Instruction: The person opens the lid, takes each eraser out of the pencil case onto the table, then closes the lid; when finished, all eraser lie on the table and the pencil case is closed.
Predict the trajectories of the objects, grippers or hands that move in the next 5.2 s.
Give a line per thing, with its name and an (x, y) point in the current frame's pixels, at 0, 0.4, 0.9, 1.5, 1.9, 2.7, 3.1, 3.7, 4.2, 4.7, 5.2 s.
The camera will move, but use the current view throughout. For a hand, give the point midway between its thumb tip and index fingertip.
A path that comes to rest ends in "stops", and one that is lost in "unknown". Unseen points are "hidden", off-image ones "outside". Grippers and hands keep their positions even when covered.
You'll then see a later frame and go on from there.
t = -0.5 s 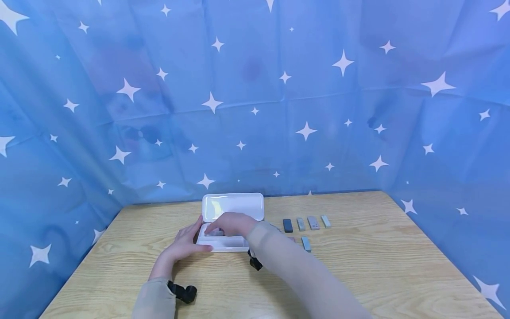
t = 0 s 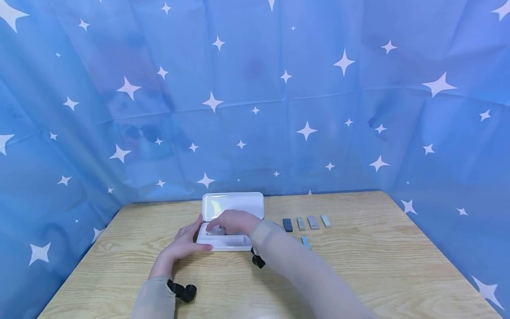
pale lavender-white eraser: (218, 230) (221, 226) (225, 227) (233, 225) (241, 222) (265, 228) (281, 231) (298, 237) (310, 240) (318, 241) (320, 242)
right hand: (222, 231) (227, 228) (230, 227) (238, 225) (247, 223) (271, 228) (286, 231) (304, 237) (318, 242) (324, 242) (326, 243)

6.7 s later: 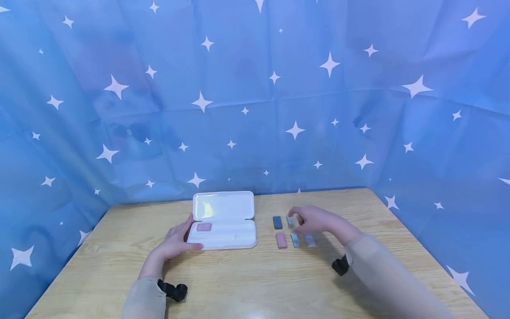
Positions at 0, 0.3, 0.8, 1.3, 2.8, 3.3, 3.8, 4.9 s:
pink eraser: (204, 227) (204, 227) (204, 227) (204, 227) (204, 228) (204, 228) (208, 226) (229, 217)
right hand: (296, 224) (267, 219) (226, 219) (214, 224) (207, 228) (208, 229) (209, 228) (234, 218)

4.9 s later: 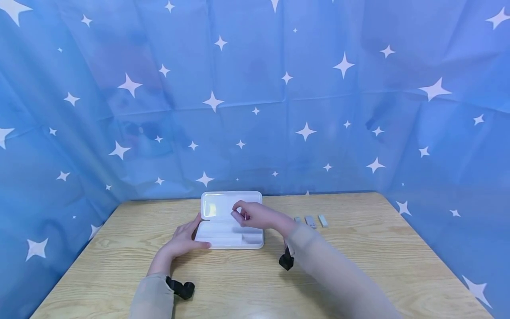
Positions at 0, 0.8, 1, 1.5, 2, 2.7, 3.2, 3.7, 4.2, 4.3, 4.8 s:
pink eraser: (237, 217) (252, 219) (261, 221) (286, 223) (313, 228) (329, 231) (330, 237) stops
right hand: (242, 219) (257, 221) (265, 221) (291, 224) (318, 229) (336, 234) (336, 239) (335, 240) (332, 229) (329, 224) (288, 194)

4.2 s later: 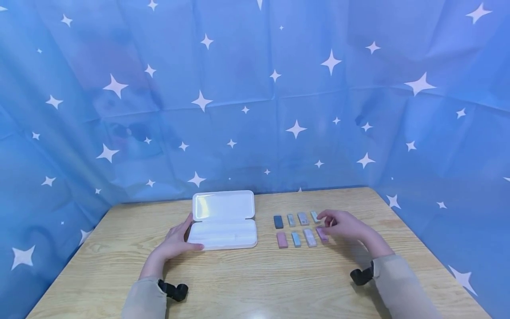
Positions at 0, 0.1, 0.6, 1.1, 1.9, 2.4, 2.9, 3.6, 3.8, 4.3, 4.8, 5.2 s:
right hand: (324, 225) (320, 220) (280, 192) (260, 186) (253, 188) (252, 192) (251, 197) (251, 211) (251, 216) (251, 228) (250, 231) (250, 233)

